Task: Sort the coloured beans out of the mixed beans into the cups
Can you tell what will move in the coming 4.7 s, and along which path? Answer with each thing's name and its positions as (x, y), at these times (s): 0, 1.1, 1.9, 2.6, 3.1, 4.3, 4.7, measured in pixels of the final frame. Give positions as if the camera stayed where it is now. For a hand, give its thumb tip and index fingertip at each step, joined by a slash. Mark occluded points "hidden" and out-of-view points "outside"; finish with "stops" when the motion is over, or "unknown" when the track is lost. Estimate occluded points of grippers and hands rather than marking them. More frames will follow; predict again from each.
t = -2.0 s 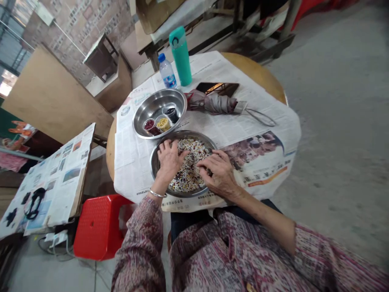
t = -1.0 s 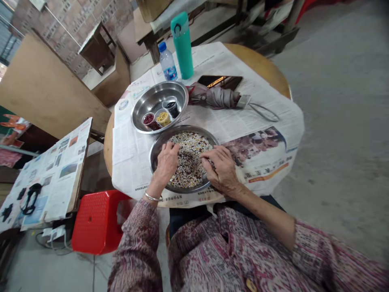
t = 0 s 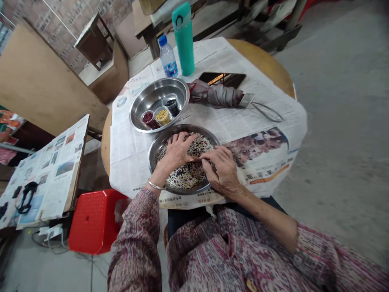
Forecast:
left hand: (195, 156)/(196, 138) (173, 158)/(175, 156) (168, 167)/(173, 167) (162, 170)/(167, 169) (160, 168)/(162, 162) (156, 168)/(158, 160) (157, 168)/(158, 160)
right hand: (204, 160)/(198, 161) (204, 161)/(199, 159) (203, 161)/(200, 161) (187, 174)/(180, 177) (170, 164)/(169, 162) (168, 180)/(167, 179) (179, 157)/(178, 154)

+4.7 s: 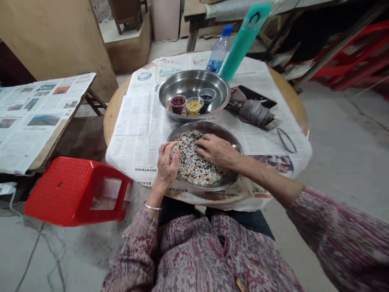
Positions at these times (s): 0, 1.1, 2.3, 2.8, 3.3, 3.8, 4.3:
mixed beans: (198, 159) (203, 155) (198, 158) (202, 151) (198, 159) (198, 158) (202, 158)
right hand: (196, 149)/(192, 147) (189, 168)/(180, 169) (199, 144)/(196, 139) (182, 172)/(176, 173) (199, 152)/(195, 154) (202, 150)/(195, 151) (175, 154)/(173, 150)

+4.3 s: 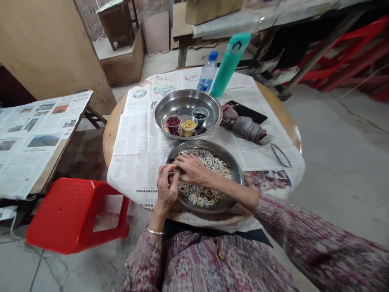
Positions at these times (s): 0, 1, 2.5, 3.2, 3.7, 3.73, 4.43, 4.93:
left hand: (176, 173)/(178, 168) (176, 176)/(181, 173) (178, 175)/(181, 172) (176, 174)/(180, 171) (179, 176)/(183, 168) (182, 178)/(184, 167) (193, 162)/(199, 156) (194, 177)/(200, 174)
right hand: (175, 173)/(173, 168) (197, 162)/(192, 162) (190, 173)/(187, 177) (182, 169)/(181, 164) (222, 170)/(213, 169) (222, 170)/(214, 168) (203, 158)/(198, 157) (205, 175)/(199, 174)

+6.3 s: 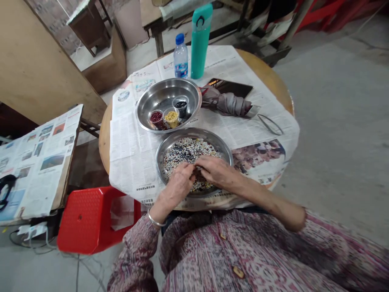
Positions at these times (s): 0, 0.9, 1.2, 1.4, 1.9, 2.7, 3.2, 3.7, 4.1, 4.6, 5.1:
left hand: (192, 175)/(196, 171) (192, 158)/(195, 152) (178, 155)/(184, 154) (179, 168)/(185, 167) (194, 159)/(198, 154) (199, 161)/(207, 159) (193, 164)/(197, 161) (204, 164)/(207, 162) (190, 180)/(181, 159) (192, 162)/(198, 159) (177, 159)/(177, 163)
right hand: (202, 168)/(195, 169) (209, 163)/(202, 164) (210, 163)/(202, 163) (210, 163)/(203, 163) (214, 162)/(205, 159) (214, 162)/(206, 158) (216, 161)/(208, 155) (215, 161)/(208, 156) (215, 162)/(208, 156) (213, 163)/(207, 158) (213, 163)/(206, 160)

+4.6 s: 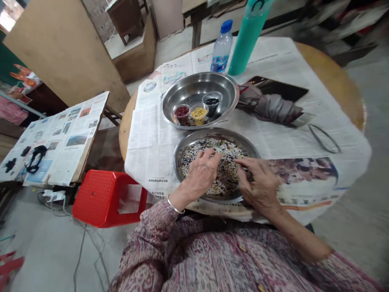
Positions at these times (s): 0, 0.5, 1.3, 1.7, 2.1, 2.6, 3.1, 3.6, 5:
left hand: (212, 162)/(221, 160) (197, 157)/(196, 160) (173, 131)/(176, 130) (174, 140)/(175, 142) (173, 134)/(174, 134) (172, 131)/(174, 131) (203, 169)/(199, 171) (200, 168)/(200, 171) (189, 159)/(189, 158)
right hand: (238, 168)/(232, 161) (238, 168)/(230, 163) (238, 168)/(229, 163) (238, 168)/(230, 163) (239, 168)/(231, 163) (238, 168)/(230, 164) (237, 167)/(229, 164) (231, 171)/(229, 174) (212, 184)/(209, 188)

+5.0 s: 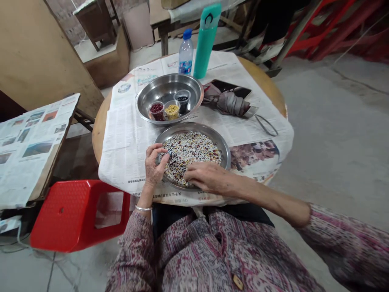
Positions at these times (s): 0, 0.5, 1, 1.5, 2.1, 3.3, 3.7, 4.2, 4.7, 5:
right hand: (191, 176)/(188, 181) (192, 149)/(190, 147) (179, 161)/(176, 161) (191, 168)/(185, 163) (188, 157)/(185, 158) (192, 179)/(192, 184) (192, 145)/(191, 142) (175, 172)/(171, 174) (202, 173)/(201, 179) (189, 149)/(184, 144)

